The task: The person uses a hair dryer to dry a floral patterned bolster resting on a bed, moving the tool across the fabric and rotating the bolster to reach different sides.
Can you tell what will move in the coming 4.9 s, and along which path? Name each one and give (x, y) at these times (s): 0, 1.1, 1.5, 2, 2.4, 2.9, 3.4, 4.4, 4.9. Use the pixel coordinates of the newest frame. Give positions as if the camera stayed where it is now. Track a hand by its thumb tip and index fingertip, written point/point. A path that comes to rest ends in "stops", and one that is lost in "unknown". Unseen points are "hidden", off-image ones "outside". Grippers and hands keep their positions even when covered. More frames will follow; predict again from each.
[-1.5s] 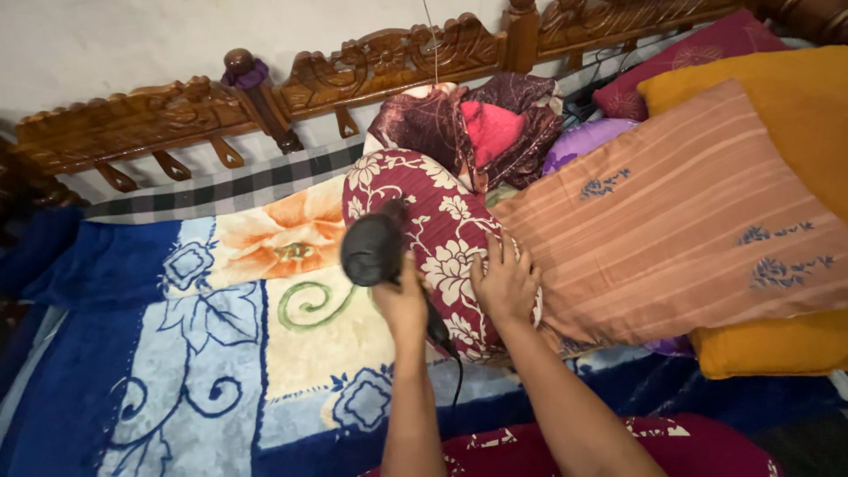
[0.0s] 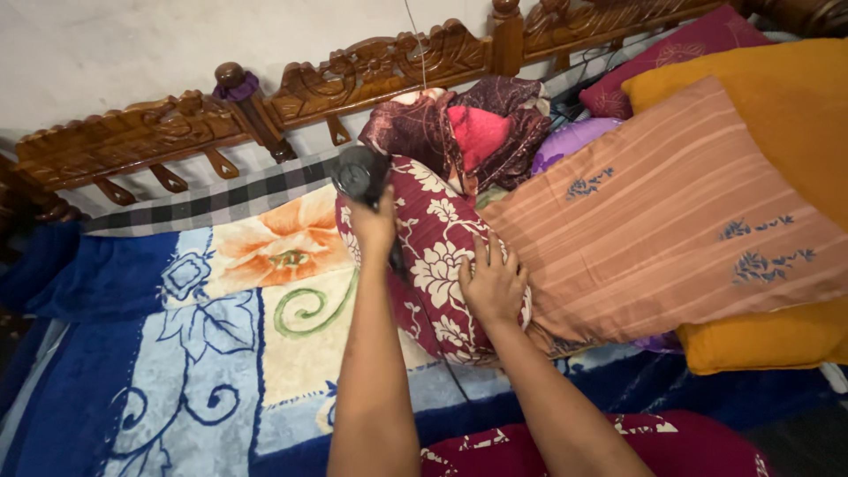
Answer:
black hair dryer: (363, 179) (404, 275) (365, 205) (410, 271) (452, 300) (497, 263) (520, 265) (452, 279) (417, 190)
maroon floral bolster: (433, 254) (433, 254) (433, 254) (433, 254) (433, 254) (422, 261) (410, 262) (361, 263) (360, 262)
left hand: (390, 191)/(357, 187) (428, 298)/(381, 284) (390, 215)/(345, 212) (438, 290)/(407, 271) (448, 323)/(437, 297) (403, 330)/(415, 326) (400, 319)/(370, 298) (420, 335)/(346, 309) (424, 346)/(355, 299)
right hand: (464, 259)/(479, 237) (465, 302)/(475, 268) (470, 298)/(479, 265) (443, 285)/(440, 278) (479, 333)/(472, 270) (496, 303)/(498, 298) (495, 311)/(500, 312) (453, 329)/(472, 297) (411, 227)/(452, 201)

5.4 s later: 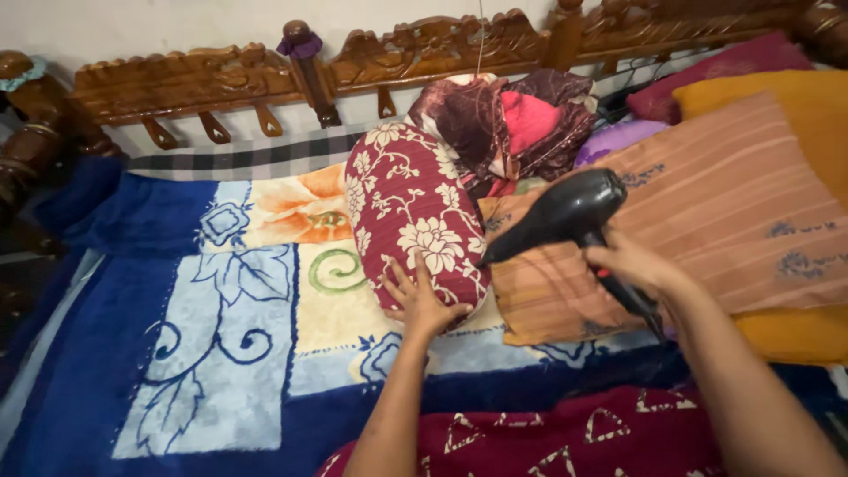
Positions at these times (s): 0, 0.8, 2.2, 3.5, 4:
black hair dryer: (570, 215) (553, 211) (486, 241) (500, 228) (519, 210)
left hand: (472, 310)/(415, 251) (476, 307)/(413, 254) (420, 303)/(418, 301) (416, 303)/(400, 267) (417, 301)/(400, 266)
right hand: (583, 254)/(579, 240) (551, 252)/(556, 243) (498, 285)/(511, 263) (494, 261)/(498, 249) (522, 254)/(541, 233)

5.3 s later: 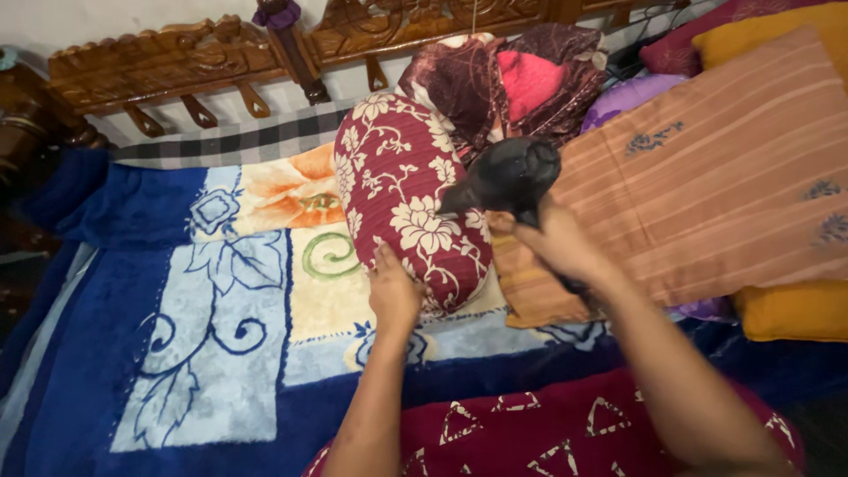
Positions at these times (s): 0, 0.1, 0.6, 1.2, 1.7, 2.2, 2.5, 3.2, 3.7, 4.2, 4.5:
black hair dryer: (511, 179) (516, 186) (490, 191) (471, 228) (477, 226) (515, 245) (524, 231) (518, 210) (542, 181) (525, 178) (544, 171)
left hand: (424, 286)/(379, 241) (430, 284)/(359, 246) (438, 275)/(359, 257) (466, 293)/(409, 266) (447, 282)/(406, 268) (416, 274)/(419, 273) (406, 263)/(412, 266) (447, 276)/(406, 270) (471, 261)/(398, 267) (474, 264)/(392, 261) (480, 269)/(414, 222)
right hand: (515, 221)/(534, 201) (525, 232)/(535, 209) (488, 236)/(502, 233) (495, 277)/(495, 231) (499, 268)/(502, 247) (550, 254)/(554, 240) (546, 260)/(537, 230) (522, 250)/(528, 222) (548, 239)/(569, 219) (521, 228)/(540, 213) (531, 224)/(556, 213)

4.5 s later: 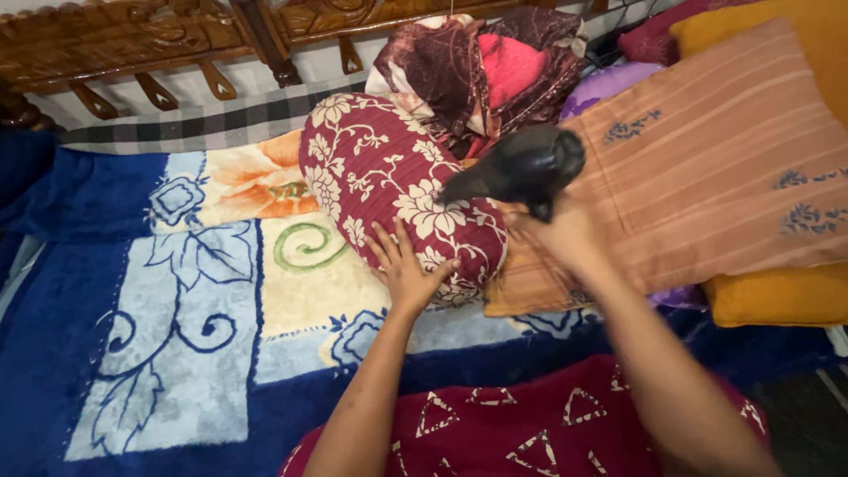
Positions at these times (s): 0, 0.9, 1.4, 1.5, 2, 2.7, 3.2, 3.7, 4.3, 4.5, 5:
black hair dryer: (525, 168) (479, 193) (538, 178) (553, 166) (546, 158) (483, 185) (470, 197) (465, 198) (397, 129) (395, 176) (379, 152)
right hand: (512, 221)/(535, 210) (476, 239)/(499, 227) (547, 239)/(560, 220) (555, 231)/(571, 206) (524, 200)/(539, 200) (472, 229)/(491, 226) (467, 239)/(484, 216) (465, 242)/(494, 222) (397, 175)/(432, 149) (406, 227)/(445, 195) (384, 196)/(411, 166)

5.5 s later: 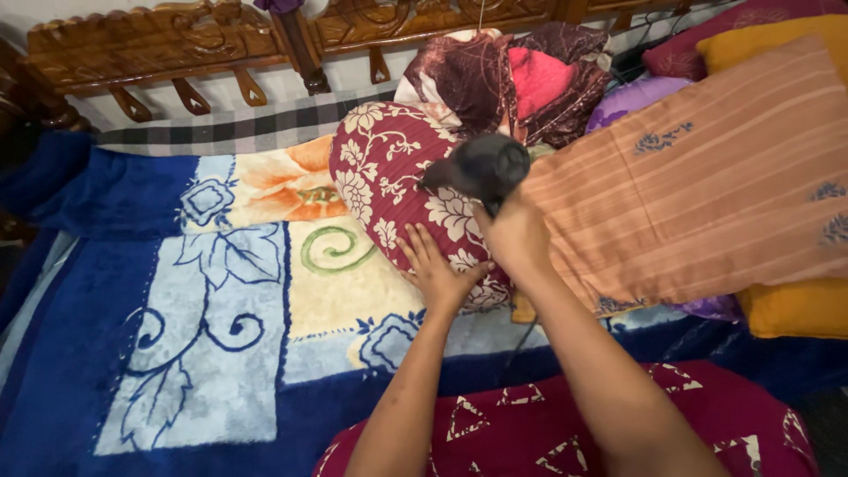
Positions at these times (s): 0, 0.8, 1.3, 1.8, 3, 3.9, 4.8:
black hair dryer: (485, 170) (553, 179) (521, 130) (641, 186) (544, 186) (517, 206) (565, 174)
right hand: (473, 207)/(506, 201) (541, 225)/(572, 204) (499, 154)/(515, 165) (623, 228)/(638, 234) (527, 226)/(541, 221) (519, 254)/(533, 238) (559, 223)/(579, 215)

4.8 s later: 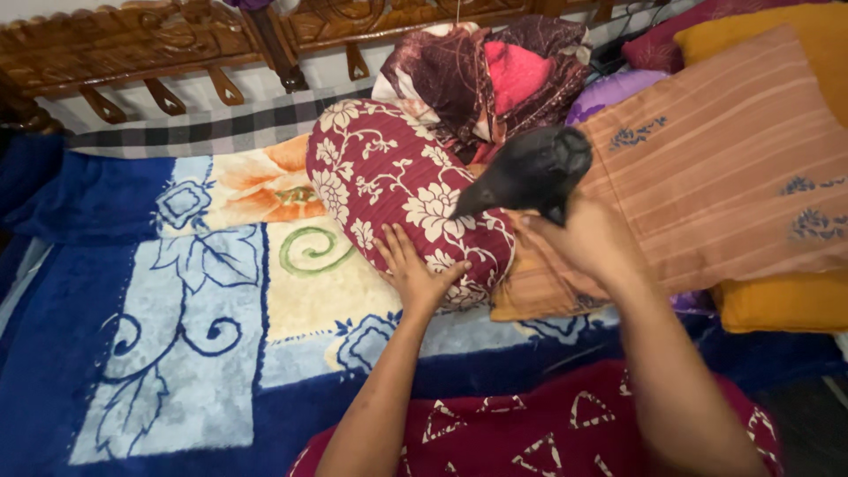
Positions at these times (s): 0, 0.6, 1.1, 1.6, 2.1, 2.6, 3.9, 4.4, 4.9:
black hair dryer: (535, 171) (503, 129) (619, 173) (581, 181) (571, 168) (538, 178) (471, 215) (365, 243) (310, 261)
left hand: (468, 266)/(393, 225) (469, 263)/(391, 225) (472, 263)/(394, 223) (470, 262)/(392, 223) (471, 262)/(394, 222) (469, 266)/(393, 226) (464, 263)/(398, 228) (401, 249)/(335, 245) (342, 254)/(336, 256)
right hand: (530, 221)/(551, 212) (480, 152)/(493, 167) (605, 211)/(620, 222) (565, 203)/(576, 212) (557, 203)/(568, 212) (539, 233)/(559, 218) (467, 254)/(491, 250) (421, 260)/(416, 243) (426, 226)/(435, 193)

